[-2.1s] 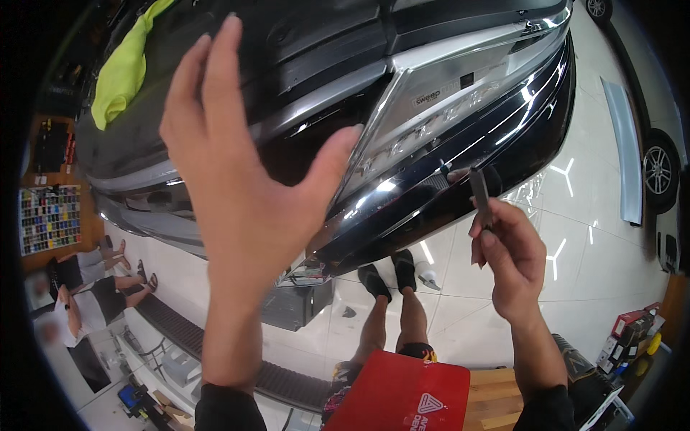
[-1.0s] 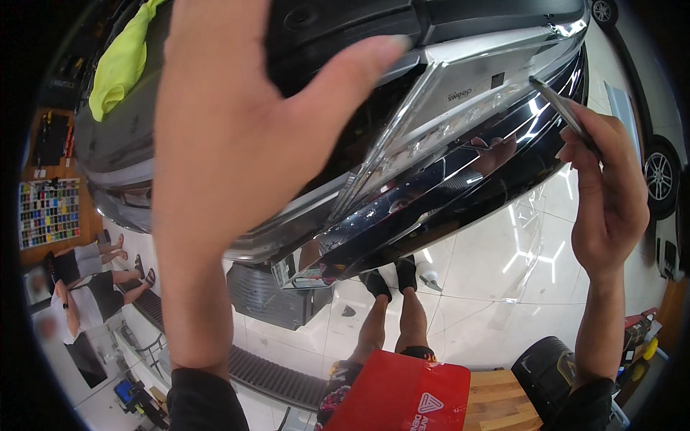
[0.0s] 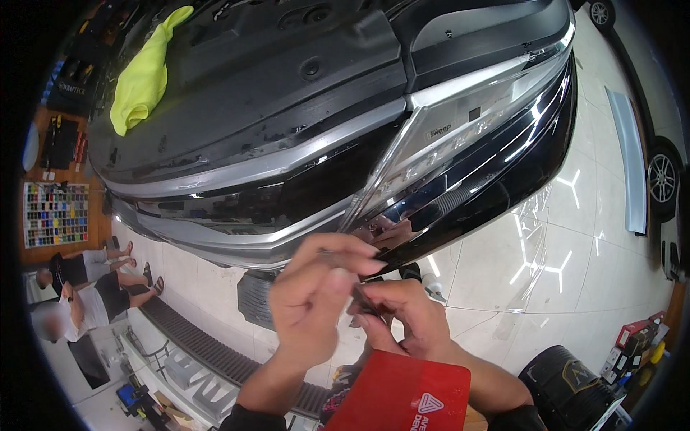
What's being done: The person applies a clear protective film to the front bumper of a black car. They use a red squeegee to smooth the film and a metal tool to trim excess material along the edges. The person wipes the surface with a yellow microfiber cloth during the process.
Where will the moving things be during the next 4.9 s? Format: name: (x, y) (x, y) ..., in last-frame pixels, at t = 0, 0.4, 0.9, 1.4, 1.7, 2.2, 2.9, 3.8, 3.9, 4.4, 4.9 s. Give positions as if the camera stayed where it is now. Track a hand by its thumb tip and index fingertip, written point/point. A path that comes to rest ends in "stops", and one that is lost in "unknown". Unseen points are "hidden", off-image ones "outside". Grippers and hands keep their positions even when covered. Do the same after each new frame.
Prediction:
metal trimming knife: (356, 291) (155, 129) (174, 123) (174, 127) (172, 134) (176, 139) (182, 136) (187, 131) (184, 133) (178, 124) (155, 147)
red squeegee: (401, 397) (367, 412) (421, 202) (393, 236) (322, 263) (346, 209) (369, 209) (368, 202) (375, 216) (365, 191) (352, 417)
left hand: (348, 276)/(361, 252) (169, 111)/(172, 107) (183, 111)/(183, 103) (180, 114)/(183, 104) (180, 117)/(185, 106) (183, 121)/(189, 111) (188, 127)/(191, 110) (189, 126)/(192, 107) (187, 124)/(188, 106) (185, 120)/(186, 102) (162, 130)/(175, 106)
right hand: (359, 330)/(364, 286) (370, 422)/(352, 406) (390, 213)/(400, 187) (377, 230)/(385, 209) (334, 229)/(335, 228) (372, 162)/(364, 163) (387, 155)/(376, 165) (388, 154)/(379, 158) (399, 172)/(386, 178) (391, 144)/(381, 165) outside

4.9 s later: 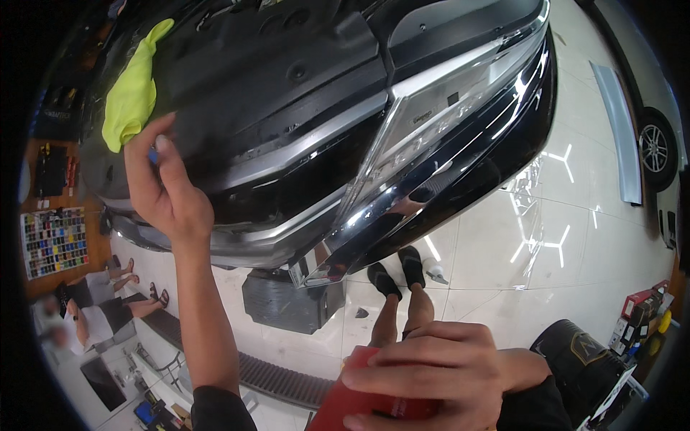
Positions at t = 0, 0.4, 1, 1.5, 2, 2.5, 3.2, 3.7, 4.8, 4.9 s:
metal trimming knife: (154, 157) (197, 261) (401, 224) (397, 182) (382, 171) (387, 166) (376, 181) (376, 176) (383, 166) (379, 166)
red squeegee: (367, 401) (396, 400) (396, 384) stops
left hand: (159, 140)/(169, 116) (135, 278)/(203, 218) (349, 119)/(398, 83) (380, 100)/(389, 82) (399, 97)/(390, 86) (393, 84)/(380, 80) (369, 105)/(358, 96) (389, 102)/(378, 92) (389, 99)/(378, 87) (388, 96)/(377, 84)
right hand: (374, 414)/(348, 416) (393, 376)/(387, 340) (399, 269)/(393, 234) (388, 234)/(396, 219) (371, 226)/(384, 214) (375, 219)/(388, 208) (367, 243)/(380, 231) (369, 233)/(381, 224) (369, 221)/(385, 205) (368, 219)/(384, 205)

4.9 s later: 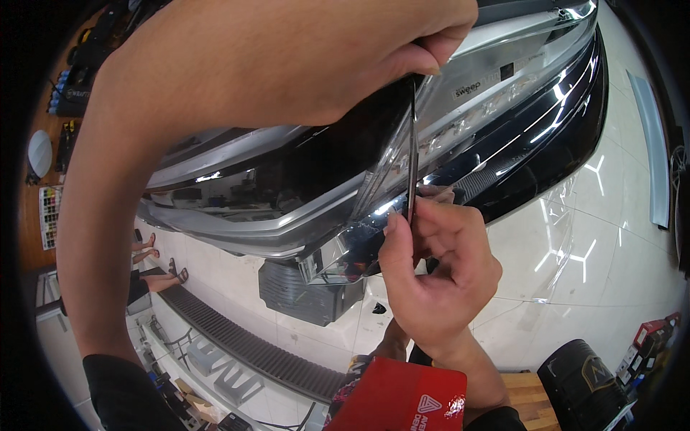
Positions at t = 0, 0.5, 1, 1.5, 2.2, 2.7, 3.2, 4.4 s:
metal trimming knife: (412, 159) (421, 153) (407, 150) (408, 150) (401, 160) (400, 166) (435, 178) (160, 166)
red squeegee: (401, 399) (401, 399) (401, 399) (401, 399) (401, 399) (401, 399) (401, 399) (407, 190)
left hand: (427, 66)/(413, 49) (428, 57)/(412, 38) (429, 57)/(418, 39) (441, 46)/(429, 29) (435, 46)/(420, 35) (435, 42)/(420, 34) (436, 55)/(425, 36) (122, 133)/(170, 126)
right hand: (393, 223)/(414, 208) (395, 221)/(413, 208) (376, 210)/(391, 202) (373, 207)/(388, 198) (372, 212)/(387, 203) (372, 218)/(387, 210) (424, 232)/(430, 220) (396, 177)/(416, 155)

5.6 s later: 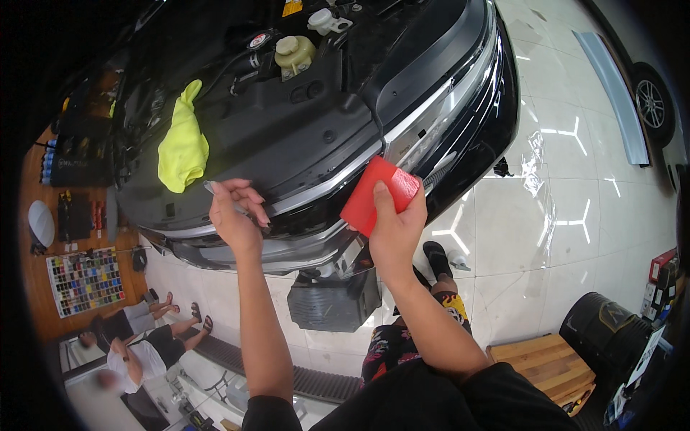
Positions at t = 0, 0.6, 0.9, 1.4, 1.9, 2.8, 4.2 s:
metal trimming knife: (237, 207) (239, 207) (237, 207) (238, 202) (240, 200) (240, 197) (249, 308)
red squeegee: (378, 196) (365, 205) (368, 196) (376, 199) (370, 189) (360, 206) (289, 267)
left hand: (212, 183)/(244, 182) (213, 184)/(247, 184) (214, 184)/(246, 185) (219, 181)/(252, 181) (220, 179)/(252, 179) (220, 177)/(254, 174) (239, 299)/(266, 293)
right hand: (381, 183)/(388, 176) (375, 188)/(374, 182) (377, 175)/(376, 172) (379, 176)/(382, 180) (375, 167)/(379, 167) (355, 188)/(365, 183) (279, 258)/(286, 250)

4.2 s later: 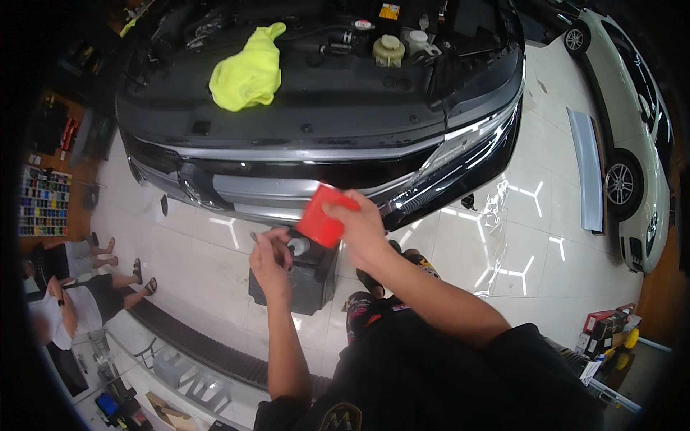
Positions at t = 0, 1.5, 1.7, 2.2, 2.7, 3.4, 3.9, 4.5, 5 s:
metal trimming knife: (267, 248) (233, 262) (241, 225) (264, 258) (245, 267) hidden hidden hidden hidden
red squeegee: (326, 214) (356, 409) (356, 409) (356, 409) (356, 409) (356, 409) outside outside outside
yellow microfiber cloth: (248, 73) (462, 104) (445, 224) (398, 203) (375, 204) (319, 301) (338, 359) (299, 376) (237, 372)
left hand: (261, 235)/(287, 237) (224, 249)/(250, 249) (233, 215)/(260, 221) (255, 245)/(279, 253) (236, 251)/(262, 257) (293, 320)/(287, 300) (336, 372)/(328, 369) (298, 383)/(293, 380) (234, 372)/(235, 371)
right hand: (333, 199)/(336, 196) (563, 97)/(517, 63) (495, 194)/(471, 182) (427, 161)/(427, 156) (353, 181)/(352, 177) (333, 312)/(314, 304) outside outside outside

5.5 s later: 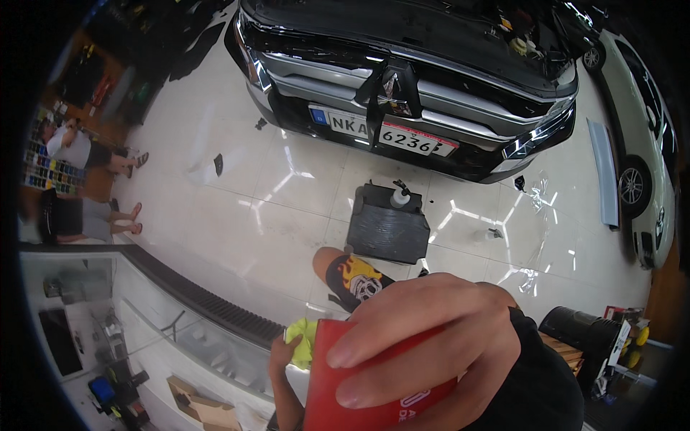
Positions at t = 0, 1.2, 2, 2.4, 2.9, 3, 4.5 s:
metal trimming knife: hidden hidden (229, 58) (234, 57) (247, 57) (246, 59) (297, 65)
red squeegee: (372, 379) (151, 111) (195, 114) stops
yellow microfiber cloth: (301, 342) (244, 169) (329, 52) outside (369, 3) stops
left hand: (300, 337)/(297, 335) (234, 146)/(236, 155) (236, 48)/(246, 56) (235, 44)/(251, 54) (250, 40)/(271, 49) (250, 43)/(269, 49) (302, 18)/(303, 22)
right hand: (366, 406)/(376, 426) (156, 84)/(156, 69) (315, 33)/(327, 29) outside (247, 74)/(251, 65) (244, 76)/(249, 65) (289, 74)/(297, 67)

